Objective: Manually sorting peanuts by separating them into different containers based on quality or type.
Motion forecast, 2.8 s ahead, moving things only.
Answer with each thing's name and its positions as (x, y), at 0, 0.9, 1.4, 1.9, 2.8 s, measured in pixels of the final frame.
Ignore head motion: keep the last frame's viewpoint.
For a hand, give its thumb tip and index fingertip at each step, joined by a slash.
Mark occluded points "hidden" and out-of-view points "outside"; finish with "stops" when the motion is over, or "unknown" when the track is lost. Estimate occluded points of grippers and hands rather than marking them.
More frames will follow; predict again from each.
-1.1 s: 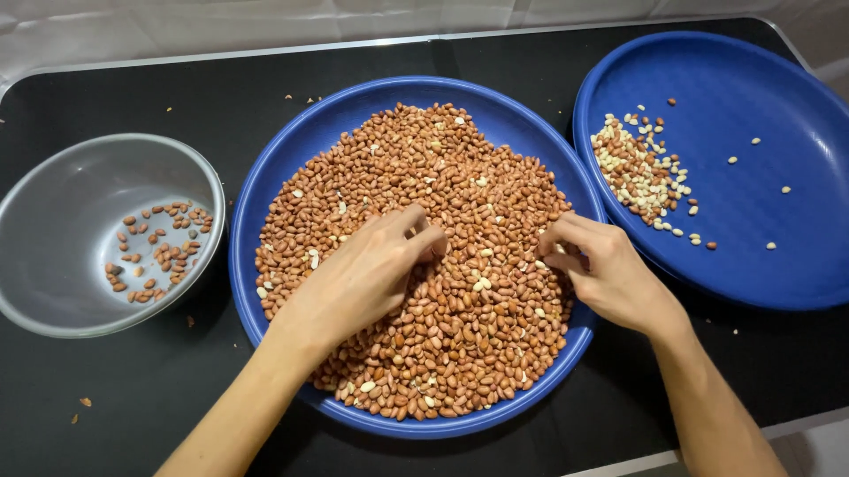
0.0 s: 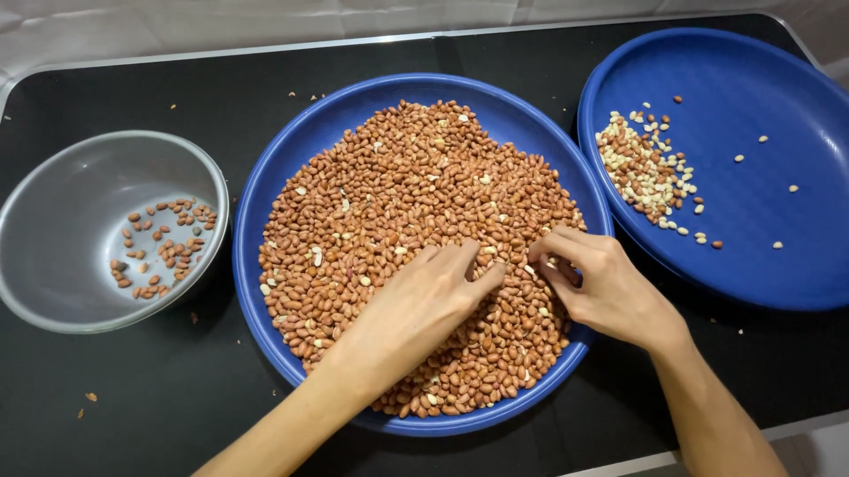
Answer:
pale skinless peanut: hidden (476, 265) (415, 239) hidden hidden
pale skinless peanut: (317, 256) (317, 256) (341, 243) (364, 231) hidden
left hand: (459, 284)/(506, 264) (426, 283)/(476, 249) (397, 242)/(416, 224) (355, 236)/(364, 235) (381, 237)/(393, 231)
right hand: (535, 265)/(532, 268) (544, 257)/(532, 256) (547, 268)/(537, 271) (542, 250)/(534, 262) (496, 244)/(464, 251)

